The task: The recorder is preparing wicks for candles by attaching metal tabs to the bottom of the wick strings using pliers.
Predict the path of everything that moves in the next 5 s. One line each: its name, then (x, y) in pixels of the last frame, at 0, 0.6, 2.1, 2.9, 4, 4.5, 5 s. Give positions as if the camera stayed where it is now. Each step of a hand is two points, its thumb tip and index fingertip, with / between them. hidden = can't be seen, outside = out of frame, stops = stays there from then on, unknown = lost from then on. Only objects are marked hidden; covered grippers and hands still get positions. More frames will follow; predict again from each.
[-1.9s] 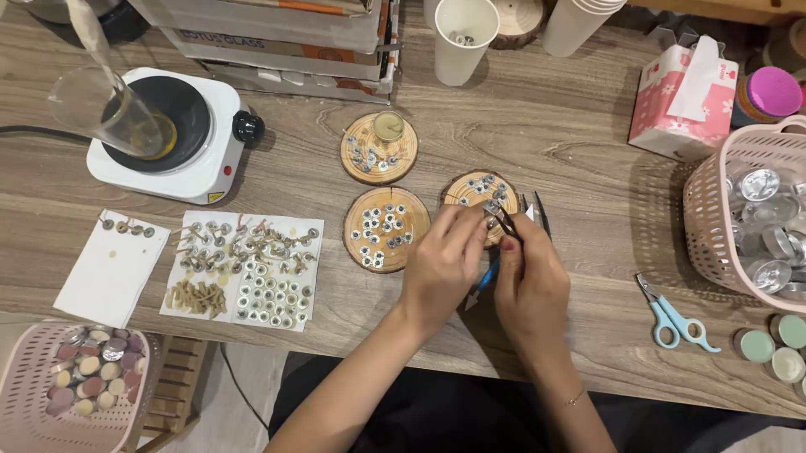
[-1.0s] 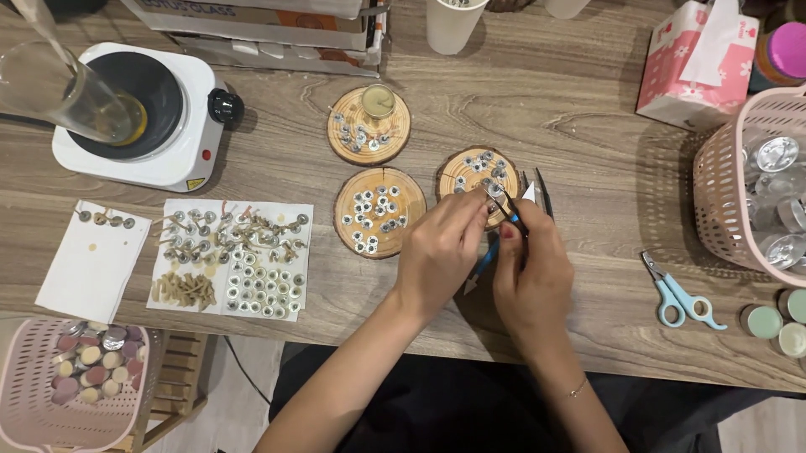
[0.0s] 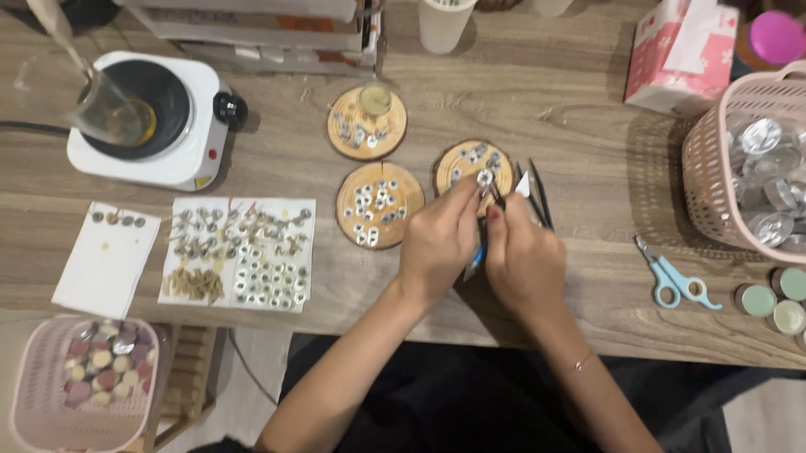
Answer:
black curved tweezers: (499, 201) (495, 204) (488, 204) (574, 185) (586, 192) stops
round metal wick tab: (485, 179) (482, 183) (475, 181) (476, 184) (513, 240) (524, 244) (510, 213)
left hand: (475, 193)/(476, 182) (470, 198)/(473, 179) (468, 199)/(469, 182) (470, 196)/(466, 175) (478, 237)/(504, 214) (492, 242)/(514, 222) (485, 233)/(498, 207)
right hand: (492, 210)/(498, 215) (488, 210)/(492, 202) (481, 210)/(480, 212) (572, 193)/(588, 175) (534, 244)/(513, 231) (537, 245)/(525, 239) (556, 235)/(533, 210)

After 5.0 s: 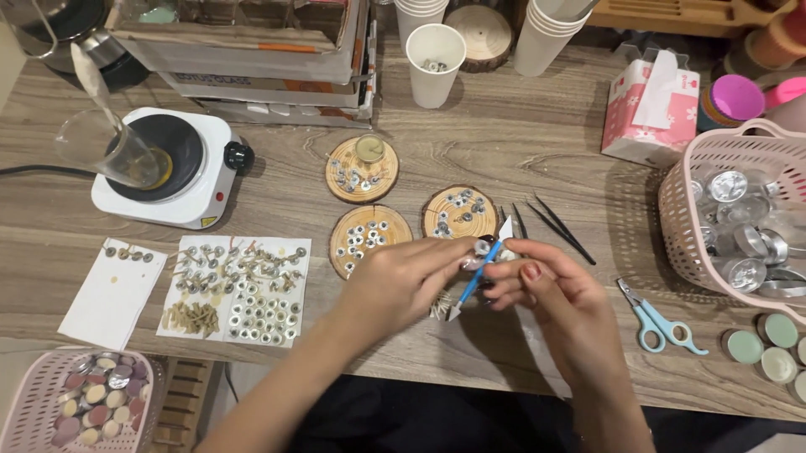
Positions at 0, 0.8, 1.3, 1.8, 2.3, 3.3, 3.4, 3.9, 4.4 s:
black curved tweezers: (563, 230) (565, 225) (505, 293) (488, 307) (502, 282) (500, 259) (504, 257) (571, 231) (584, 248)
thin silver tweezers: hidden (473, 333) (454, 279) (447, 279) (446, 278) (445, 269) (438, 265) (421, 253) (415, 204)
round metal wick tab: (481, 248) hidden hidden hidden hidden (449, 251) stops
left hand: (459, 266)/(471, 243) (485, 325)/(503, 304) (461, 288)/(472, 278) (440, 282)/(448, 281) (436, 281)/(441, 285) (436, 278)/(441, 290) (429, 277)/(436, 293) (419, 270)/(421, 263) (422, 215)/(408, 198)
right hand: (529, 270)/(509, 246) (566, 232)/(578, 225) (516, 312)/(496, 316) (482, 312)/(478, 299) (490, 282)/(491, 285) (489, 256)/(491, 271) (490, 253)/(500, 273) (573, 239)/(578, 234) (449, 257)/(457, 241)

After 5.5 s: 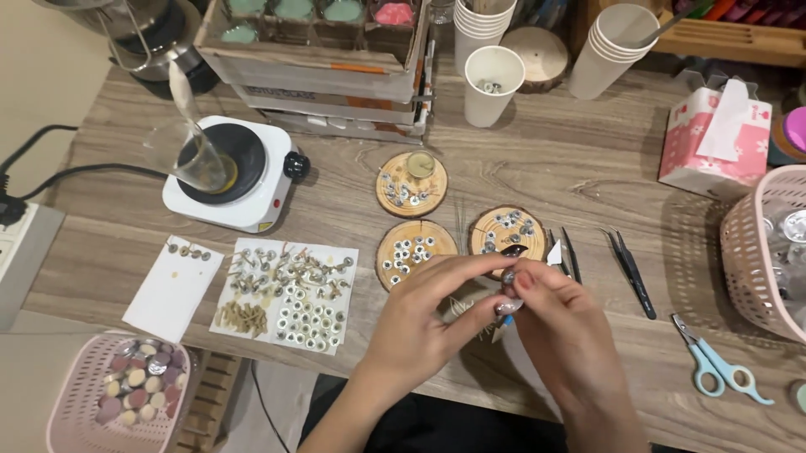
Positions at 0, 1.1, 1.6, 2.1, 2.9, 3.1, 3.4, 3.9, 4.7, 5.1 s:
round metal wick tab: (509, 277) (492, 287) (455, 270) (423, 255) (443, 269) (442, 265) (447, 266) (457, 269) hidden hidden
short white wick string: hidden hidden hidden hidden hidden (477, 297) (475, 277) (458, 273) hidden hidden
left hand: (506, 306)/(507, 260) (494, 301)/(490, 269) (426, 259)/(430, 248) (410, 264)/(418, 252) (420, 266)/(442, 256) (425, 268)/(442, 252) (428, 269)/(446, 252) (440, 276)/(458, 254) (461, 290)/(469, 264) (466, 296)/(473, 266)
right hand: (527, 281)/(503, 267) (512, 282)/(487, 281) (511, 298)/(517, 293) (468, 309)/(473, 304) (479, 307)/(478, 298) (488, 299)/(487, 293) (489, 284)/(484, 274) (465, 286)/(479, 259) (480, 277)/(484, 252) (478, 282)/(476, 253)

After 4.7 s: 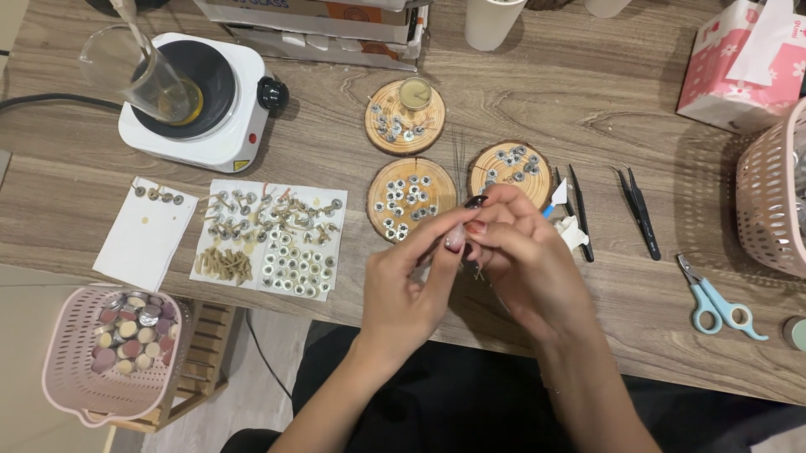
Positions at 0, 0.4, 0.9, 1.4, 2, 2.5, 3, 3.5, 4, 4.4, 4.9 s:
round metal wick tab: hidden hidden hidden (491, 231) (512, 266) (520, 271) (530, 274) (521, 259) (490, 237) (469, 222) (459, 219)
left hand: (460, 240)/(469, 211) (466, 246)/(474, 212) (490, 270)/(488, 222) (476, 254)/(474, 187) (496, 286)/(503, 255) (509, 298)/(519, 247) (524, 300)/(524, 260) (513, 278)/(516, 242) (493, 281)/(503, 258) (443, 231)/(468, 207) (439, 228)/(460, 207)
right hand: (480, 225)/(485, 196) (478, 231)/(476, 198) (498, 229)/(506, 204) (499, 240)/(509, 210) (517, 269)/(560, 226) (519, 278)/(520, 234) (533, 281)/(538, 230) (527, 272)/(566, 233) (515, 269)/(555, 225) (500, 239)/(495, 222) (481, 259)/(476, 241)

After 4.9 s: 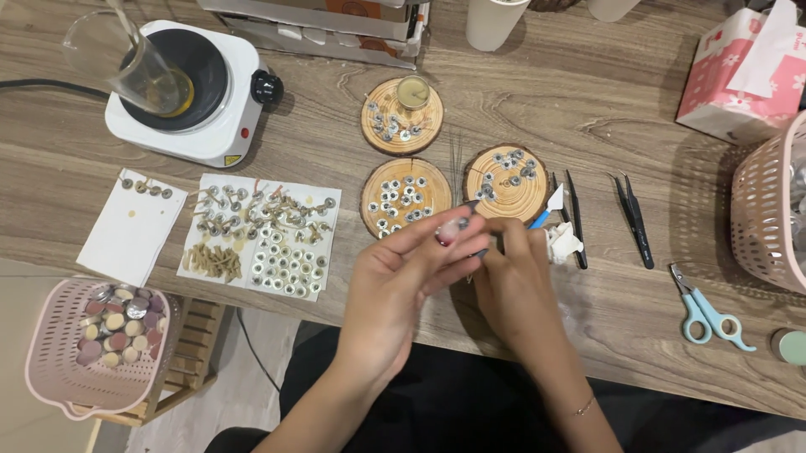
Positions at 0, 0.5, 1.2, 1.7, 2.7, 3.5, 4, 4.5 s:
black curved tweezers: (635, 220) (642, 213) (513, 262) (430, 236) (396, 226) (404, 226) (460, 242) (464, 242)
round metal wick tab: (462, 224) (458, 227) (446, 212) (440, 212) (440, 214) (438, 214) stops
left hand: (442, 232)/(464, 211) (440, 235)/(458, 221) (424, 219)/(447, 200) (420, 227)/(437, 197) (418, 225)/(434, 212) (423, 230)/(424, 204) (426, 228)/(420, 212) (426, 219)/(422, 206)
right hand: (482, 263)/(477, 245) (641, 223)/(661, 211) (503, 272)/(508, 238) (482, 241)/(488, 224) (466, 239)/(472, 221) (468, 234)/(469, 218) (478, 242)/(478, 227) (471, 240)/(473, 227)

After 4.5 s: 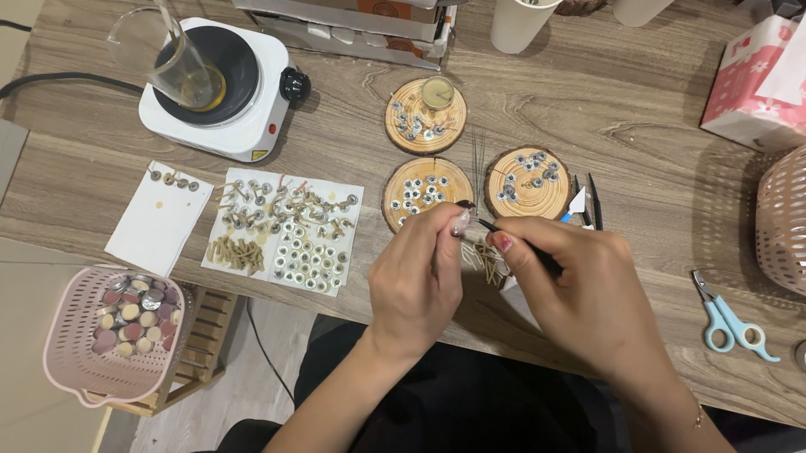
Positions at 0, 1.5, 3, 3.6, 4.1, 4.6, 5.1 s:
black curved tweezers: (526, 247) (506, 241) (495, 234) (532, 226) (544, 234) (547, 238) (545, 245)
round metal wick tab: (469, 220) (460, 214) (448, 192) (479, 218) (493, 235) (500, 245) (504, 232)
left hand: (457, 220)/(453, 206) (448, 222)/(455, 213) (443, 202)/(443, 193) (459, 224)/(471, 226) (473, 238)/(487, 241) (481, 241)/(492, 250) (485, 244)/(495, 225)
right hand: (501, 242)/(501, 228) (491, 240)/(491, 229) (477, 226)/(475, 217) (504, 221)/(488, 213) (513, 234)/(498, 232) (520, 240)/(507, 237) (522, 238)/(513, 243)

